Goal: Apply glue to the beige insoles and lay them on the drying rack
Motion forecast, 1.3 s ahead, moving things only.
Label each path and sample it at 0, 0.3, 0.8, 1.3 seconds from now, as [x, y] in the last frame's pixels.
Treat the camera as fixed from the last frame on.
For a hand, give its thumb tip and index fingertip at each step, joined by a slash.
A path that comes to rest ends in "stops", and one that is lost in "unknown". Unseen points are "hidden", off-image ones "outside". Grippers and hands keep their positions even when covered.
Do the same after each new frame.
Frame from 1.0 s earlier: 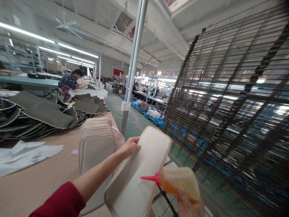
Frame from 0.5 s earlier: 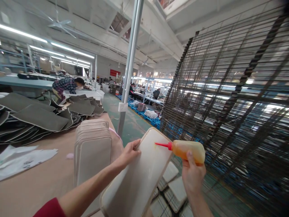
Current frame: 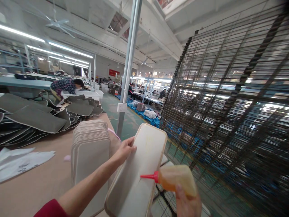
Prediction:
glue squeeze bottle with red nozzle: [174, 179] [174, 185] [233, 181] [245, 174]
beige rounded insole: [138, 173] [137, 173] [140, 176] [140, 189]
left hand: [138, 150]/[142, 143] [138, 151]/[142, 141] [142, 159]/[150, 151] [146, 170]/[157, 165]
right hand: [178, 181]/[182, 176] [184, 182]/[186, 177] [243, 183]/[240, 174] [257, 181]/[253, 165]

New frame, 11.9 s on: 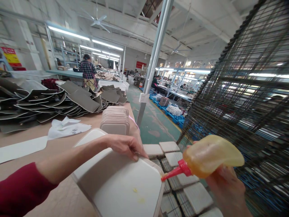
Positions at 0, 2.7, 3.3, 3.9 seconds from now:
glue squeeze bottle with red nozzle: [209, 157] [216, 174] [206, 165] [197, 160]
beige rounded insole: [121, 180] [121, 171] [123, 171] [126, 170]
left hand: [140, 163]/[150, 164] [135, 141]/[141, 135] [137, 139]/[141, 134] [136, 136]/[140, 131]
right hand: [217, 162]/[212, 144] [214, 177]/[224, 173] [209, 165]/[213, 163] [200, 160]/[203, 157]

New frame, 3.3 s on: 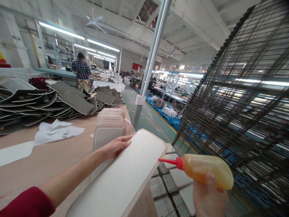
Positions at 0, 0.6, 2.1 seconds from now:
glue squeeze bottle with red nozzle: [204, 169] [195, 165] [188, 171]
beige rounded insole: [120, 179] [122, 178] [129, 171]
left hand: [134, 144]/[138, 138] [134, 140]/[137, 135] [135, 133]/[137, 130]
right hand: [207, 170]/[211, 167] [199, 165]/[201, 161] [193, 172]/[190, 165]

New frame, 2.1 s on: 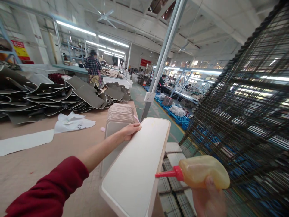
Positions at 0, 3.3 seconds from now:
glue squeeze bottle with red nozzle: [201, 172] [197, 187]
beige rounded insole: [138, 164] [172, 142]
left hand: [144, 129]/[146, 126] [153, 136]/[152, 132]
right hand: [207, 174]/[203, 166] [209, 196]/[200, 185]

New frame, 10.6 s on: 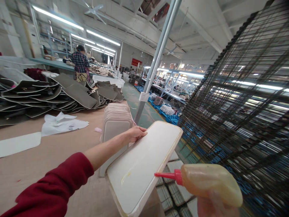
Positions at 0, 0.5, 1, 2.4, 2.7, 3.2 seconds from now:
glue squeeze bottle with red nozzle: hidden hidden [216, 187] [202, 188] [202, 155] [198, 157]
beige rounded insole: [144, 164] [148, 158] [149, 152] [148, 153] [148, 160] [147, 160]
left hand: [151, 136]/[151, 133] [152, 132]/[153, 130] [151, 128]/[152, 126] [152, 128]/[152, 126] [154, 133]/[155, 130] [152, 135]/[153, 130]

